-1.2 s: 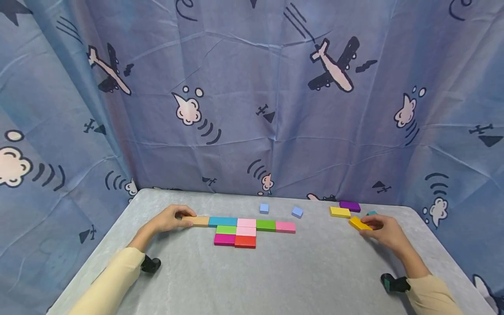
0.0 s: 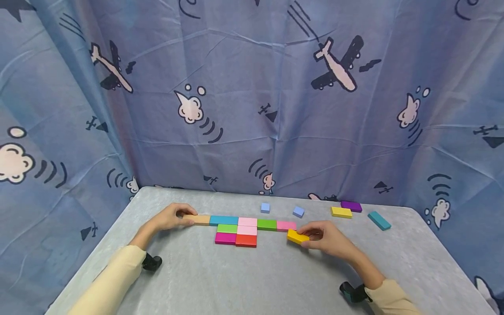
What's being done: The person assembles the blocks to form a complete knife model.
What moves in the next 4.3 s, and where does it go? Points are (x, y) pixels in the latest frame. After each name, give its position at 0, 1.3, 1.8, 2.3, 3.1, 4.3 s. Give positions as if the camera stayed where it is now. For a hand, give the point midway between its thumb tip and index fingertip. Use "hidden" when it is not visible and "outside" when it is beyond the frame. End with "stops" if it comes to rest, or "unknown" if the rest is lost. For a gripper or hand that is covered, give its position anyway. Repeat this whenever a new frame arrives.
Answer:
golden yellow rectangular block: (298, 237) (230, 246) (225, 247) stops
right hand: (307, 238) (239, 247) (235, 248) (234, 249) (235, 249) (266, 231)

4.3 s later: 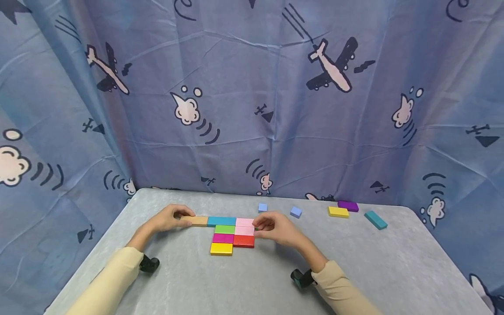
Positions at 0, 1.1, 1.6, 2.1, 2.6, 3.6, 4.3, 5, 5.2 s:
light yellow rectangular block: (338, 212) (338, 212) (338, 212) (338, 212) (337, 212) (337, 213) (332, 219) (320, 237) (314, 242)
right hand: (263, 231) (344, 222) (348, 215) (345, 212) (344, 213) (346, 214) (341, 219) (331, 237) (325, 241)

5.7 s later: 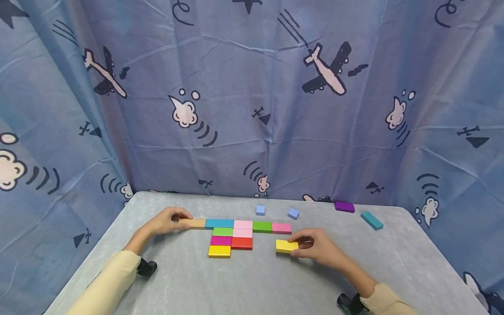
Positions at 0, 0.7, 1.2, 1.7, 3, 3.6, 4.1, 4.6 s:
light yellow rectangular block: (287, 247) (251, 252) (242, 252) stops
right hand: (297, 246) (262, 252) (253, 253) (253, 253) (256, 254) (292, 240) (342, 222) (371, 218)

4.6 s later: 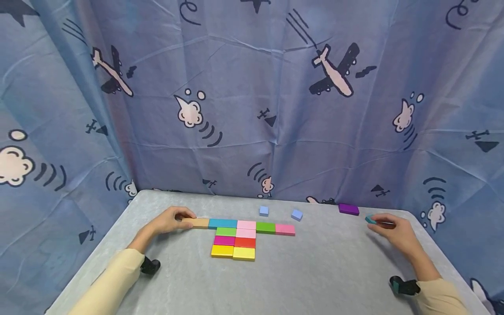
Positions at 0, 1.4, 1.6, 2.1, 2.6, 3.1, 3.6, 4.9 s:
teal rectangular block: (373, 220) (375, 223) (369, 223) (350, 231) (335, 233) (312, 229) (286, 229) (265, 236)
right hand: (376, 221) (382, 224) (377, 224) (358, 231) (343, 233) (322, 230) (296, 229) (276, 235)

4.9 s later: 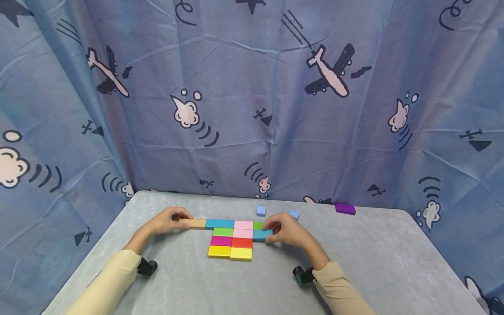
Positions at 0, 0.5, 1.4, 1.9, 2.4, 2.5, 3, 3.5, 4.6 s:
right hand: (273, 235) (274, 235) (276, 233) (309, 224) (345, 226) (349, 225) (355, 216) (350, 210) (351, 211)

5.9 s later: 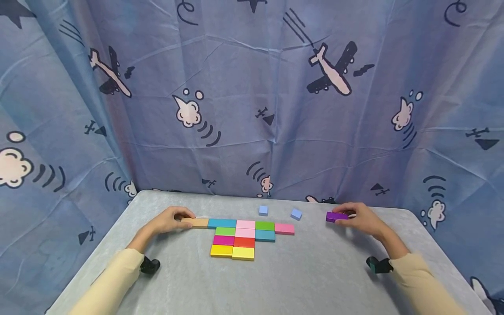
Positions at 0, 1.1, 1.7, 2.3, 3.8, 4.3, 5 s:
purple rectangular block: (337, 217) (279, 242) (265, 244) stops
right hand: (341, 217) (286, 241) (272, 245) (279, 244) (282, 245) (287, 225) (276, 209)

